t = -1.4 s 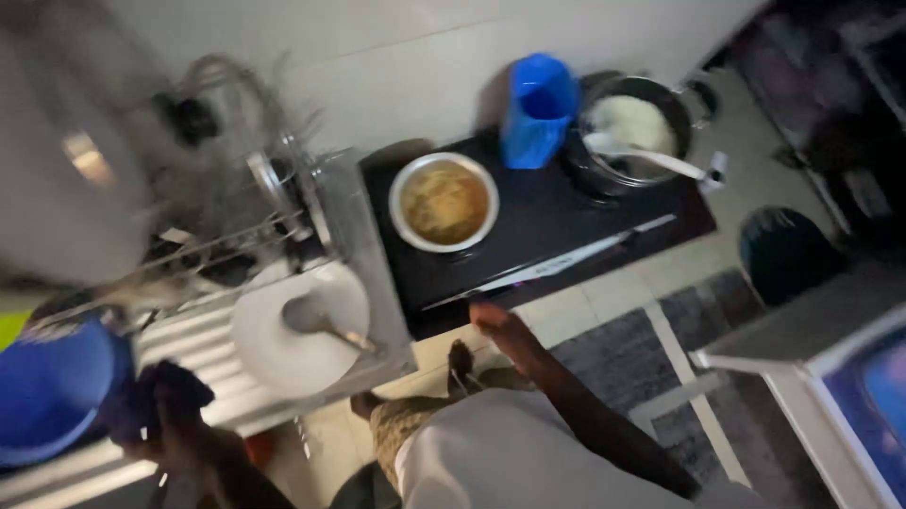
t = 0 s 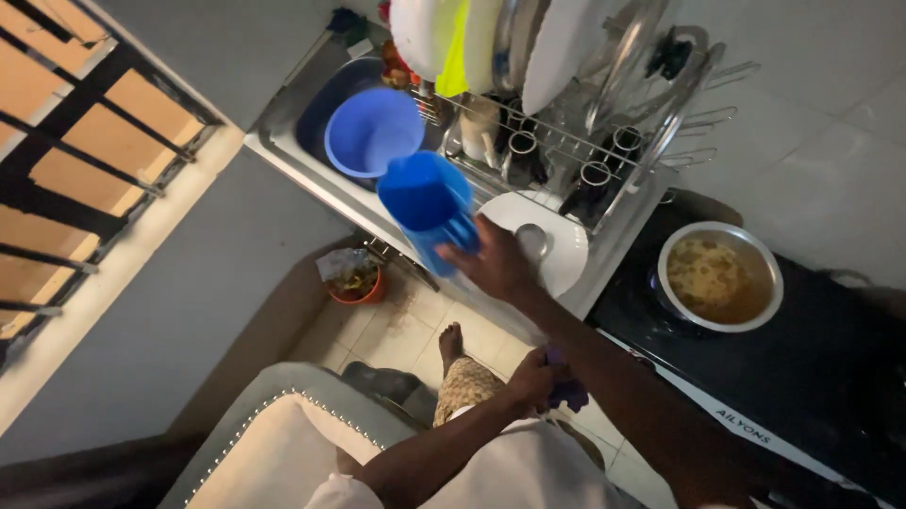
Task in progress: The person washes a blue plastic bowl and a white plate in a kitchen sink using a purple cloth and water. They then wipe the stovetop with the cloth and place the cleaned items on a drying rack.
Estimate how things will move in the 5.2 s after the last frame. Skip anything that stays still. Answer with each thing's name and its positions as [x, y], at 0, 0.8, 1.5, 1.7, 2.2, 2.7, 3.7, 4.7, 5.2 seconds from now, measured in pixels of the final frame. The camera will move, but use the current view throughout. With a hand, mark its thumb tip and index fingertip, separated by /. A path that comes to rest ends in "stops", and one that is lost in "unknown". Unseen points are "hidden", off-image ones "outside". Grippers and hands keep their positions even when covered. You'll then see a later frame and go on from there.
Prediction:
blue plastic jug: [429, 209] [387, 198] stops
purple cloth: [566, 382] [635, 356] [779, 392] [815, 361] [809, 277] [714, 368] [627, 319] [616, 340] [604, 308]
left hand: [575, 371]/[575, 376] [642, 388]/[647, 365] [626, 394]/[635, 349] [619, 391]/[629, 350] [631, 382]/[641, 347] [619, 391]/[632, 349] [614, 368]/[608, 326] [617, 393]/[611, 393] [586, 340]/[580, 356]
right hand: [445, 248]/[463, 242] [673, 359]/[673, 348] [731, 364]/[778, 381] [759, 343]/[811, 358] [779, 288]/[807, 275] [684, 378]/[704, 360] [609, 350]/[618, 326] [634, 352]/[631, 333] [572, 330]/[589, 310]

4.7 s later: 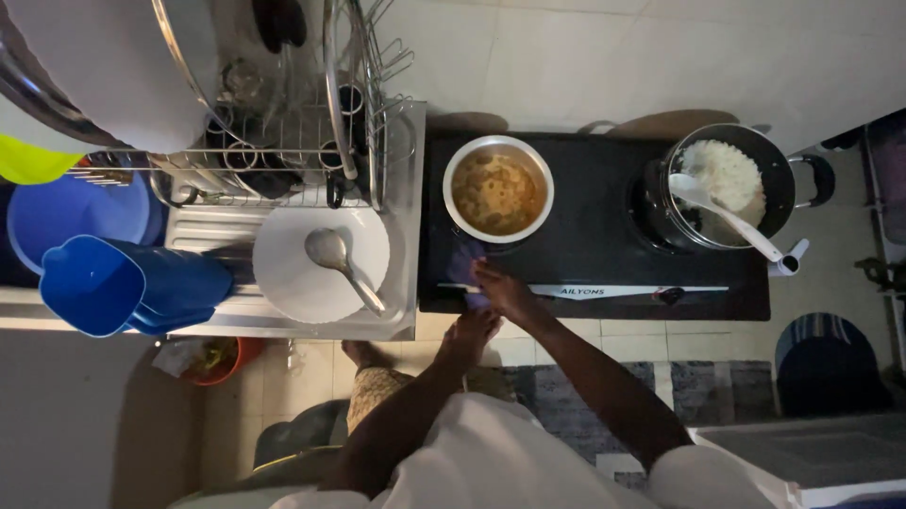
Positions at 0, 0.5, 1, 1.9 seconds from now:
purple cloth: [469, 271] [446, 248] [447, 248] [560, 247]
left hand: [495, 315]/[491, 318] [443, 289]/[450, 302] [442, 320]/[452, 313] [464, 285]/[449, 283]
right hand: [487, 275]/[478, 257] [430, 285]/[434, 258] [424, 282]/[428, 255] [538, 280]/[550, 247]

